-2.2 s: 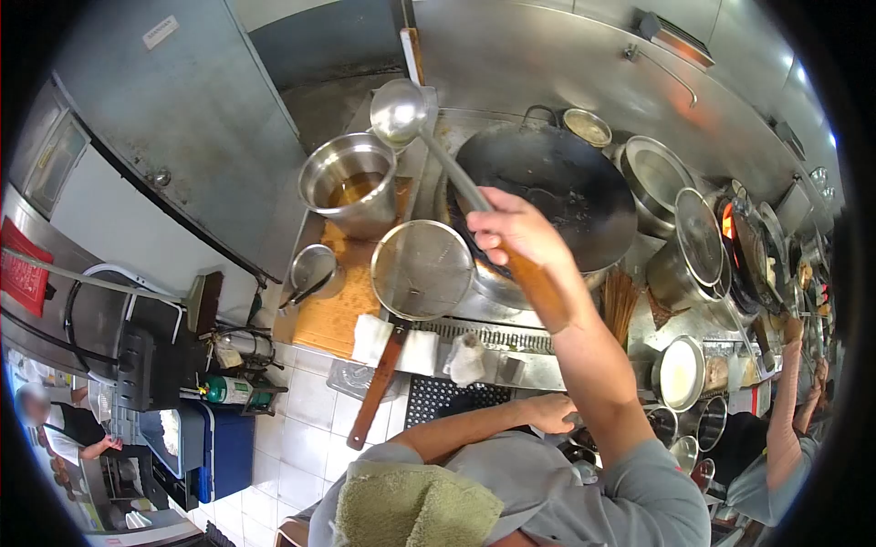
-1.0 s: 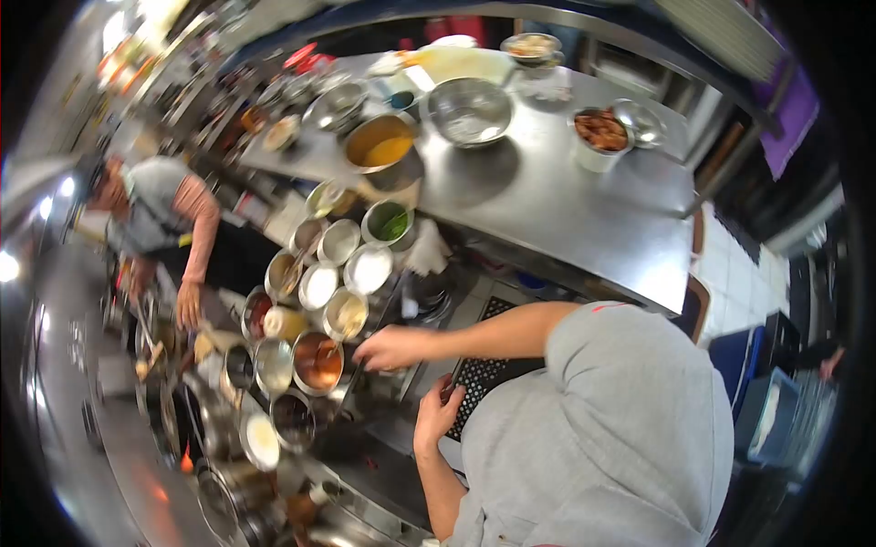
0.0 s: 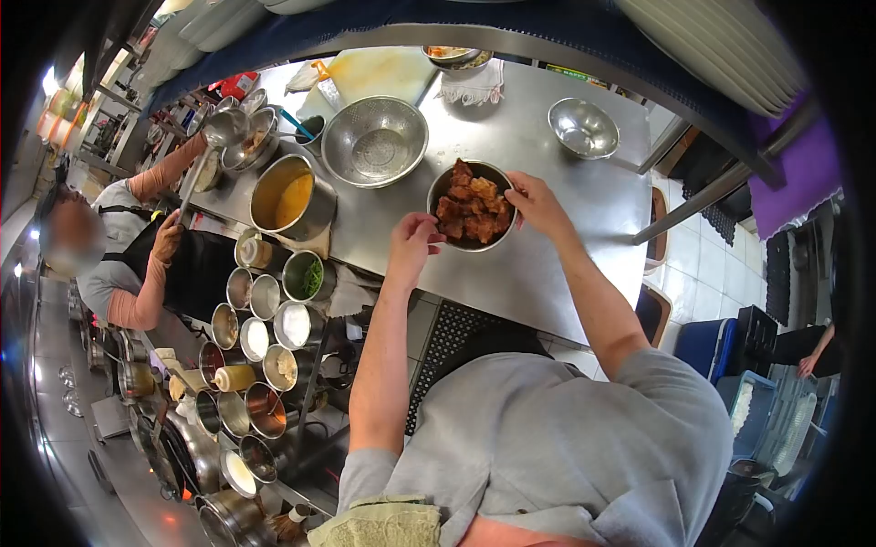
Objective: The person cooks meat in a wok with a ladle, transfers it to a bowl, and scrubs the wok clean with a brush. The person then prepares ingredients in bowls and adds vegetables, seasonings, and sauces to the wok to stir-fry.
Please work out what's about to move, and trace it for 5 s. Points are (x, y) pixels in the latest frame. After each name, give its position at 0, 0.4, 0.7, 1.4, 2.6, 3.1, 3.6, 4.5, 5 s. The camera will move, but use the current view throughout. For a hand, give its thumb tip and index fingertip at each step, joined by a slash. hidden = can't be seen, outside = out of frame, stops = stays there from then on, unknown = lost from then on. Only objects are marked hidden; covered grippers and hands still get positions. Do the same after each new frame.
steel ladle with wooden handle: hidden hidden hidden outside outside outside outside (265, 545) outside
small steel bowl for fried meat: (472, 206) (437, 181) (332, 324) outside outside outside (270, 506) hidden hidden
left hand: (431, 222)/(432, 218) (378, 220)/(390, 216) (319, 309)/(335, 310) outside outside outside (334, 475)/(340, 474) (353, 416)/(350, 410) outside
right hand: (507, 191)/(497, 184) (488, 162)/(474, 153) (390, 255)/(377, 255) outside outside (319, 546)/outside (288, 546)/(284, 540) (284, 534)/(282, 526) outside

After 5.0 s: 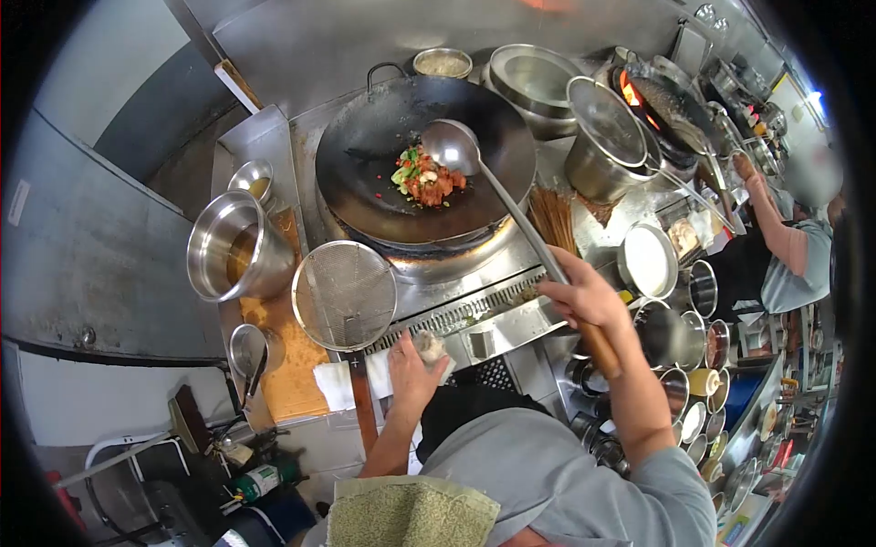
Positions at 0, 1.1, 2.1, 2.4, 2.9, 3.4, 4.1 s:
steel ladle with wooden handle: (513, 212) (595, 265) (681, 466) (685, 467) (708, 429) (624, 257) (515, 201)
crumpled white cloth: (428, 347) (464, 334) (598, 409) (592, 411) (591, 398) (484, 331) (447, 245)
left hand: (443, 358)/(407, 332) (456, 310)/(504, 304) (621, 407)/(630, 401) (614, 410)/(624, 404) (611, 398)/(627, 383) (486, 323)/(506, 314) (448, 224)/(455, 229)
right hand: (546, 290)/(542, 255) (609, 348)/(594, 310) (663, 522)/(672, 498) (673, 520)/(673, 499) (702, 501)/(699, 474) (648, 354)/(642, 303) (601, 292)/(586, 234)

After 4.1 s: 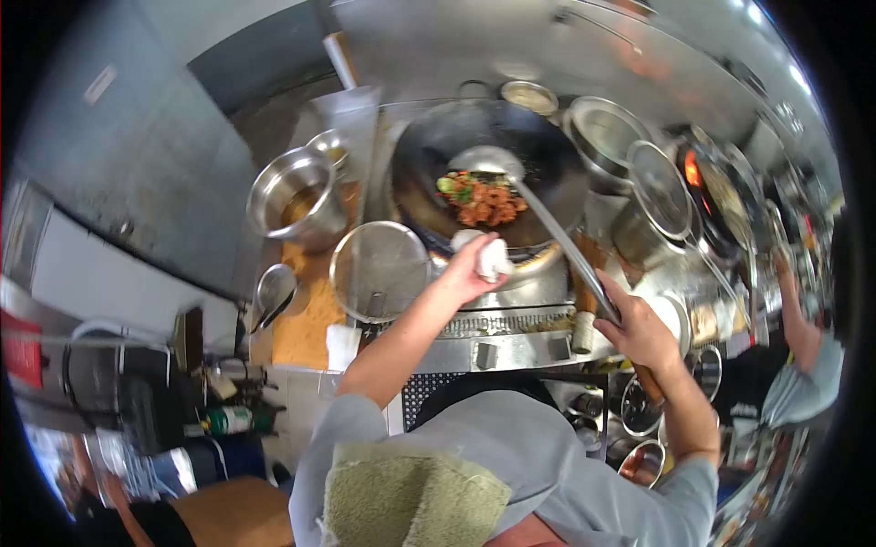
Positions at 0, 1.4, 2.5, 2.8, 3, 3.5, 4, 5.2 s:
steel ladle with wooden handle: (550, 226) (557, 230) (551, 243) (566, 276) (553, 238) (578, 197) (534, 184) (555, 241)
large black wok: (486, 175) (503, 212) (504, 188) (501, 194) (502, 188) (502, 177) (520, 182) (495, 185)
crumpled white cloth: (485, 254) (498, 320) (485, 284) (481, 272) (488, 286) (474, 271) (552, 264) (495, 270)
left hand: (490, 235)/(495, 241) (493, 292)/(506, 295) (484, 265)/(495, 268) (479, 251)/(491, 256) (486, 268)/(498, 272) (470, 251)/(484, 256) (569, 265)/(568, 251) (494, 252)/(498, 254)
right hand: (602, 327)/(603, 272) (580, 309)/(581, 263) (577, 315)/(573, 309) (593, 341)/(581, 331) (575, 309)/(564, 300) (573, 354)/(568, 351) (544, 349)/(538, 347) (572, 318)/(564, 310)

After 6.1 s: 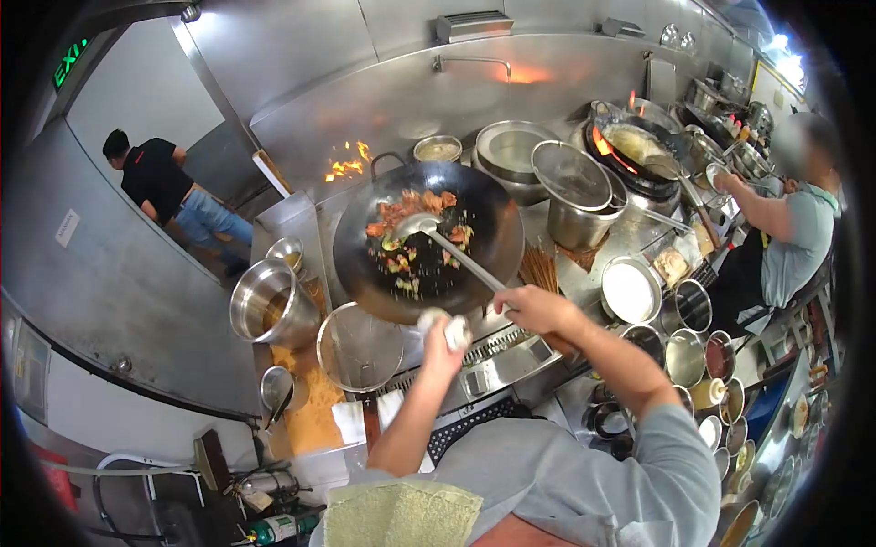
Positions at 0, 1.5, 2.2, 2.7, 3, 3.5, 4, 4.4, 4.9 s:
steel ladle with wooden handle: (469, 264) (445, 296) (505, 285) (532, 331) (574, 480) outside hidden hidden hidden
large black wok: (427, 242) (434, 238) (457, 247) (459, 249) (502, 326) (554, 441) (517, 499) (489, 479) (527, 507)
crumpled white cloth: (449, 330) (433, 337) (471, 337) (461, 343) (424, 432) (391, 437) (351, 459) (333, 443) (402, 473)
left hand: (443, 315)/(447, 315) (446, 335)/(441, 330) (469, 325)/(478, 325) (459, 334)/(468, 334) (426, 424)/(434, 425) (401, 435)/(412, 441) (357, 460)/(377, 470) (336, 446)/(353, 453) (403, 463)/(409, 477)
right hand: (516, 317)/(504, 311) (467, 301)/(464, 303) (543, 320)/(548, 317) (559, 390)/(563, 388) (559, 527)/(561, 521) outside unknown

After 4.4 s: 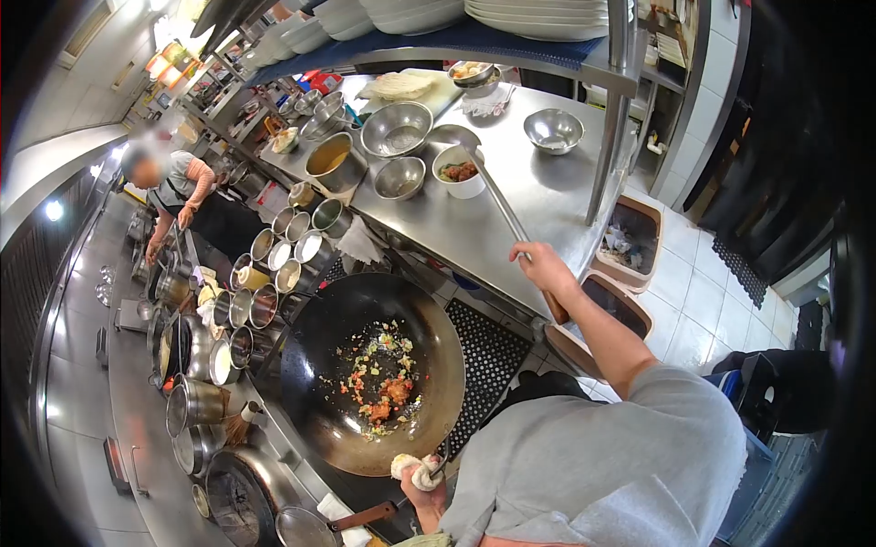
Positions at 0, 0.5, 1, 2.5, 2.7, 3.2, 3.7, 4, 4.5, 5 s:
steel ladle with wooden handle: (500, 201) (448, 274) (433, 369) (488, 189) (408, 203) (401, 172) (381, 187) (451, 163) (468, 169) (479, 162)
large black wok: (372, 373) (340, 350) (358, 370) (357, 273) (350, 228) (333, 171) (341, 153) (344, 153) (348, 148) (350, 143)
crumpled white cloth: (415, 472) (383, 422) (421, 453) (386, 382) (375, 329) (346, 253) (350, 232) (347, 232) (355, 224) (363, 219)
left hand: (414, 469)/(414, 457) (376, 425)/(384, 417) (419, 447)/(424, 441) (383, 374)/(390, 370) (375, 321)/(380, 319) (348, 247)/(355, 242) (352, 227)/(359, 224) (351, 226)/(356, 223) (356, 218)/(365, 218) (363, 212)/(372, 214)
right hand: (519, 257)/(511, 254) (529, 327)/(499, 292) (493, 432)/(477, 393) (514, 251)/(514, 214) (450, 251)/(444, 217) (451, 206)/(437, 179) (443, 223)/(430, 197) (511, 194)/(492, 172) (530, 198)/(512, 178) (532, 198)/(515, 176)

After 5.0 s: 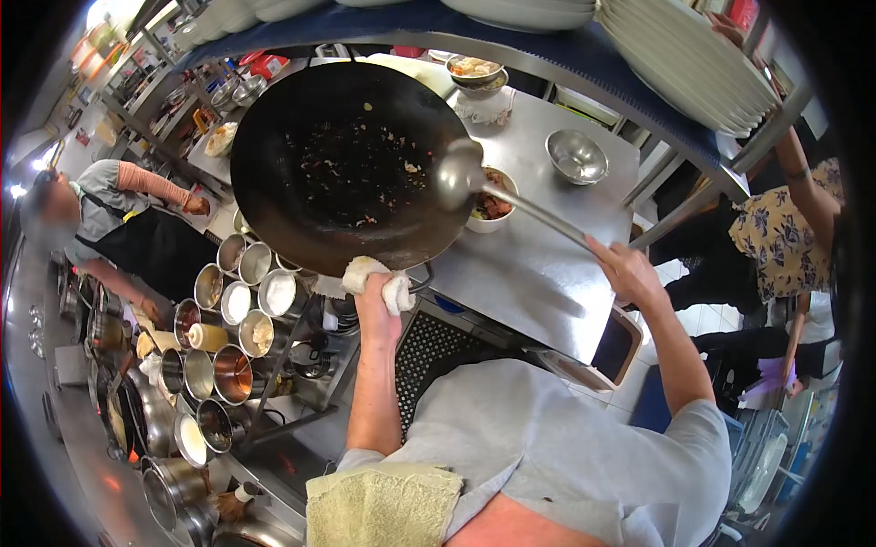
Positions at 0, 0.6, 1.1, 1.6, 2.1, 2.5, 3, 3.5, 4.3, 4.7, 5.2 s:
steel ladle with wooden handle: (531, 209) (561, 224) (447, 153) (583, 218) (570, 231) (546, 235) (391, 331) (268, 516) outside (222, 543) (229, 535)
large black wok: (352, 167) (350, 153) (349, 168) (344, 159) (345, 167) (341, 203) (350, 401) (358, 545) outside stops
crumpled white cloth: (381, 283) (380, 257) (377, 284) (368, 274) (374, 279) (356, 337) (458, 449) (429, 514) (362, 541) (384, 528) (412, 518)
left hand: (379, 273)/(392, 275) (377, 247)/(387, 249) (374, 271)/(387, 273) (365, 259)/(375, 258) (365, 263)/(377, 263) (348, 320)/(360, 316) (450, 457)/(446, 445) (422, 519)/(415, 513) (358, 546)/(352, 543) (380, 540)/(371, 529) (403, 515)/(400, 526)
right hand: (594, 262)/(580, 236) (623, 289)/(615, 257) (496, 216)/(491, 183) (648, 285)/(639, 253) (609, 312)/(605, 281) (589, 293)/(567, 265) (457, 309)/(431, 330) (294, 471)/(285, 489) outside (240, 532)/(235, 530) (220, 534)/(222, 530)

